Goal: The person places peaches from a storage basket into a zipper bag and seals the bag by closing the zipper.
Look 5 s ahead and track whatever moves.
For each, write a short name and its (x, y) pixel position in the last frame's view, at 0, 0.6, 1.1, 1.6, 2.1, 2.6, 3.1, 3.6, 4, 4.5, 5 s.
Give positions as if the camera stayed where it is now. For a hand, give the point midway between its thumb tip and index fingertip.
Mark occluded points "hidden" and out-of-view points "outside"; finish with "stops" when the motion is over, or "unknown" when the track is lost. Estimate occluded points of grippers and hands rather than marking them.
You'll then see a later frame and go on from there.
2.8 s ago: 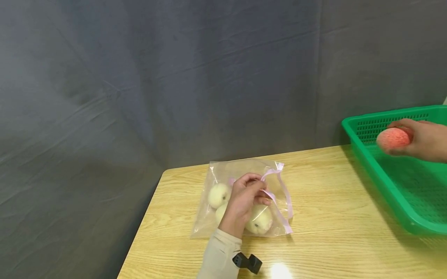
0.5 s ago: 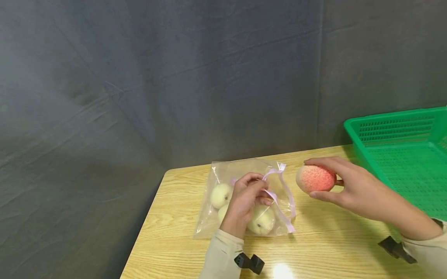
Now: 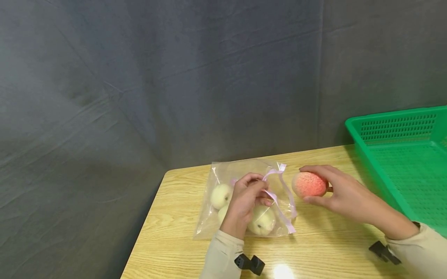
red peach: (310, 184) (304, 191) (290, 199) (287, 202) (290, 205) (283, 202) (278, 199) (274, 198) (270, 197) (266, 198) (265, 198)
right hand: (308, 186) (302, 190) (287, 198) (287, 200) (292, 205) (288, 201) (285, 198) (284, 198) (282, 195) (279, 193) (292, 172)

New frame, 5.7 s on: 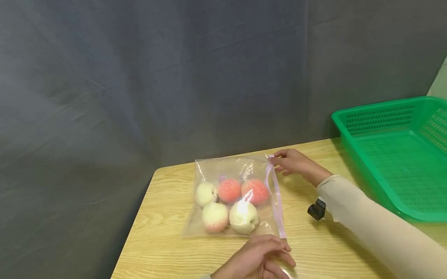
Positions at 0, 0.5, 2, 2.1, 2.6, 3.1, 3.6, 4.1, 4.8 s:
clear zipper bag with pink seal: (235, 198) (236, 197) (262, 192) (263, 191) (264, 180) (264, 179) (265, 181) (265, 181) (263, 175)
red peach: (230, 191) (230, 191) (255, 184) (255, 184) (260, 173) stops
red peach: (255, 192) (255, 192) (268, 207) (269, 207) (270, 194) (273, 194) (283, 193) (283, 193) (279, 188)
left hand: (294, 246) (287, 238) (237, 223) (237, 217) (237, 198) (230, 201) (234, 209) (234, 211) (225, 202)
right hand: (275, 158) (276, 158) (325, 211) (325, 211) (321, 204) (318, 206) (319, 213) (320, 210) (326, 203)

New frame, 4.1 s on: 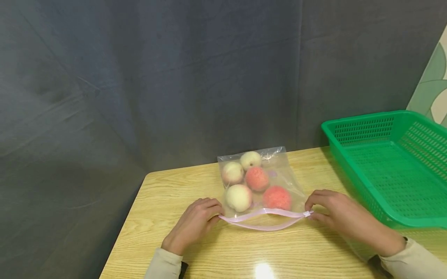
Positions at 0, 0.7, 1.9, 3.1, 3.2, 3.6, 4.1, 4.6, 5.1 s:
left hand: (229, 217) (220, 209) (251, 209) (305, 204) (305, 204) (305, 205) (305, 204) (302, 205) (297, 204)
right hand: (313, 215) (318, 209) (311, 200) (310, 205) stops

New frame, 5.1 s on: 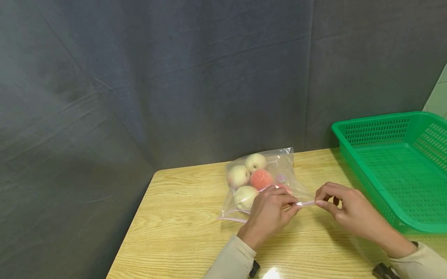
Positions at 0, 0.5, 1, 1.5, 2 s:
left hand: (305, 205) (300, 205) (302, 208) (301, 208) (295, 206)

